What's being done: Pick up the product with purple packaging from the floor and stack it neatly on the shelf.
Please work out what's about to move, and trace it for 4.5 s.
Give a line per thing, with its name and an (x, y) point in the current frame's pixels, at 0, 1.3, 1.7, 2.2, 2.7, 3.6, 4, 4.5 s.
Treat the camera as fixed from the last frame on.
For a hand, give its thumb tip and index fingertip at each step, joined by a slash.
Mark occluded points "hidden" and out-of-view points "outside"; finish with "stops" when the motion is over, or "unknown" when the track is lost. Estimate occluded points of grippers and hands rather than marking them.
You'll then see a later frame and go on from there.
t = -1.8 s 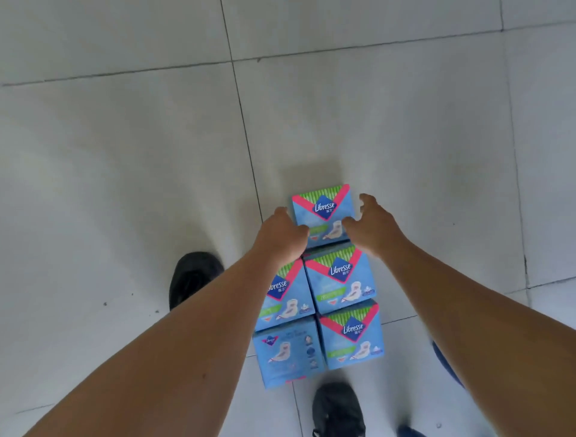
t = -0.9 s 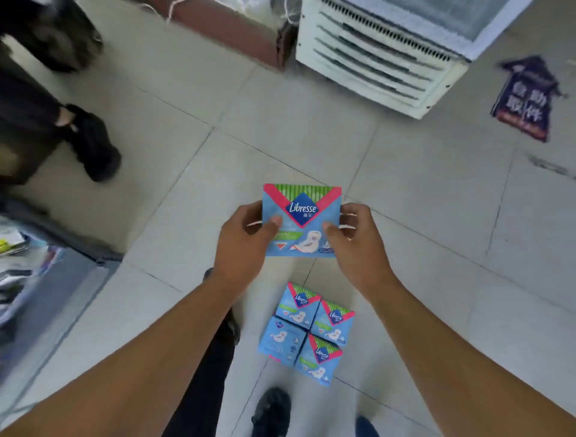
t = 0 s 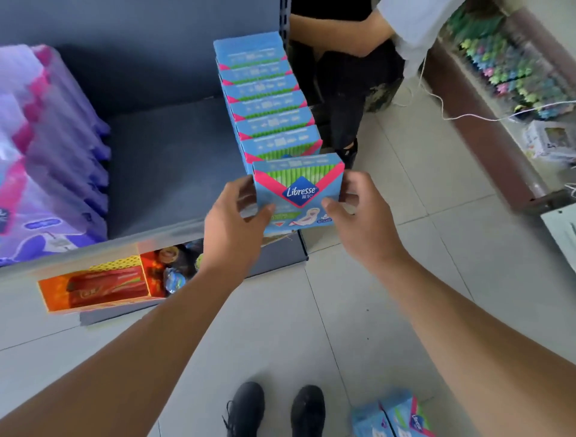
blue Libresse pad box: (299, 194) (292, 172) (289, 173) stops
left hand: (271, 202)/(258, 178) (270, 187)/(245, 159) (266, 185)/(248, 163) (263, 182)/(246, 162) (267, 199)/(233, 167) outside outside (408, 418)/(409, 411)
right hand: (325, 196)/(335, 177) (306, 179)/(316, 143) (305, 180)/(307, 157) (306, 179)/(309, 157) (312, 187)/(318, 157) outside outside (414, 436)/(414, 436)

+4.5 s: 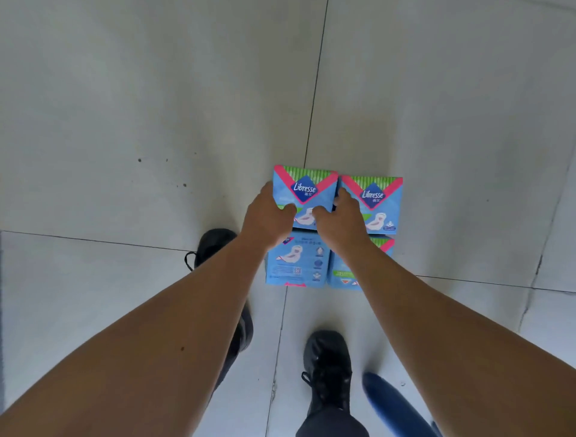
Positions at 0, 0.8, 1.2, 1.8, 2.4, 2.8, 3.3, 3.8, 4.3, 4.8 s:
blue Libresse pad box: (305, 196) outside hidden hidden hidden hidden hidden hidden hidden hidden

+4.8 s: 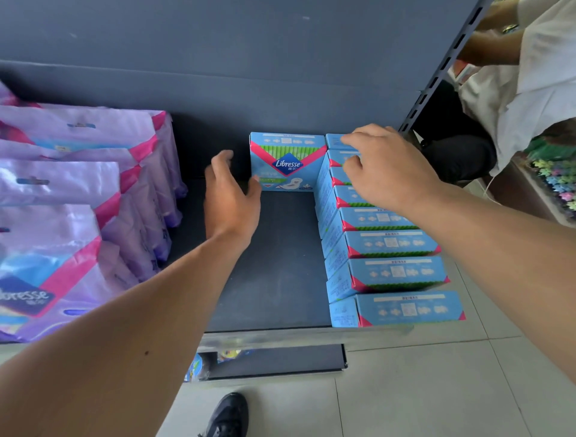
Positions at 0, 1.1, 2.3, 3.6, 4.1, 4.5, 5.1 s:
blue Libresse pad box: hidden hidden outside (272, 360) (253, 221) (251, 196) (273, 182)
left hand: (254, 176)/(232, 154) outside outside (225, 369)/(216, 312) (239, 255)/(214, 218) (247, 243)/(222, 196) (264, 220)/(238, 176)
right hand: (355, 153)/(349, 143) outside outside (334, 405)/(360, 351) (272, 240)/(299, 198) (272, 199)/(287, 166) (308, 162)/(304, 148)

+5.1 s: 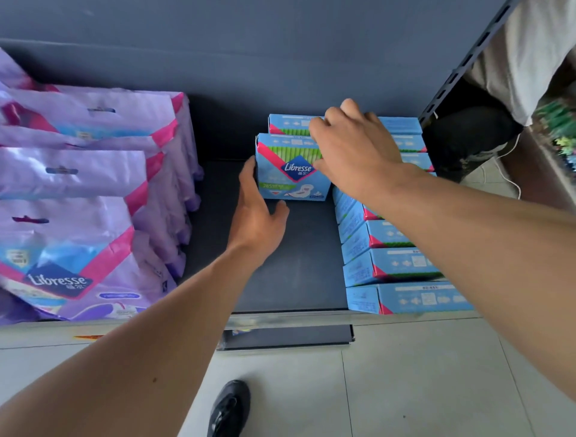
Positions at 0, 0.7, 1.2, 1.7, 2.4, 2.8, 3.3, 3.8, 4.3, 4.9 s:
blue Libresse pad box: (292, 168) (300, 161) (302, 161) (301, 160) (305, 151) stops
left hand: (282, 205)/(256, 160) (294, 185)/(264, 162) (299, 181)/(268, 169) (299, 174)/(267, 166) (303, 169)/(263, 130) (361, 210)/(338, 168) outside outside outside outside
right hand: (329, 148)/(326, 133) (330, 160)/(329, 119) (319, 164)/(328, 119) (309, 155)/(327, 118) (380, 159)/(385, 121) (435, 213)/(438, 170) outside outside outside outside

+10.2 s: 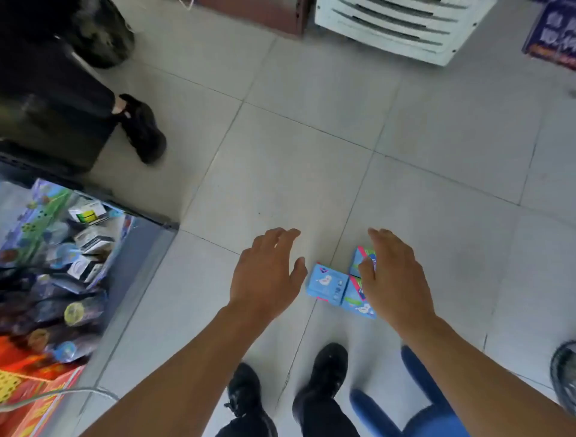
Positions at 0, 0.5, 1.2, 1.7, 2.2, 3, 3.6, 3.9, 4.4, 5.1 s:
blue Libresse pad box: (362, 260) (362, 260) (378, 248) (322, 188) outside outside outside outside outside outside
left hand: (301, 254)/(296, 224) (361, 262)/(358, 251) (367, 243)/(368, 238) (300, 183)/(290, 173) outside outside outside outside outside outside
right hand: (370, 257)/(372, 232) (394, 275)/(402, 269) (390, 251)/(396, 248) (341, 182)/(352, 174) outside outside outside outside outside outside

